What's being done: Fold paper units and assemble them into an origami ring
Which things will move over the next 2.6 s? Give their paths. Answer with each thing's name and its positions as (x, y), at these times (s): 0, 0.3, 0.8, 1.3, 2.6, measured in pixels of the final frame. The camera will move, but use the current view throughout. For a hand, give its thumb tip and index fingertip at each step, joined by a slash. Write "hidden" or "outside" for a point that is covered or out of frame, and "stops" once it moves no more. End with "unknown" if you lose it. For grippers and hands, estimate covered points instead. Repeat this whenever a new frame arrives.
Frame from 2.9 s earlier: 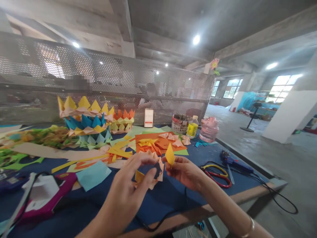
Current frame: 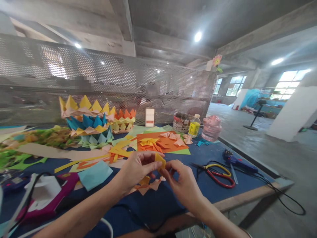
yellow folded paper unit: (160, 161) (158, 163) (151, 157) (146, 152) (145, 155)
blue hot glue gun: (240, 163) (240, 163) (236, 161) hidden (167, 168)
right hand: (162, 168)/(163, 175) (179, 164)/(176, 167) (245, 166)/(238, 162) unknown

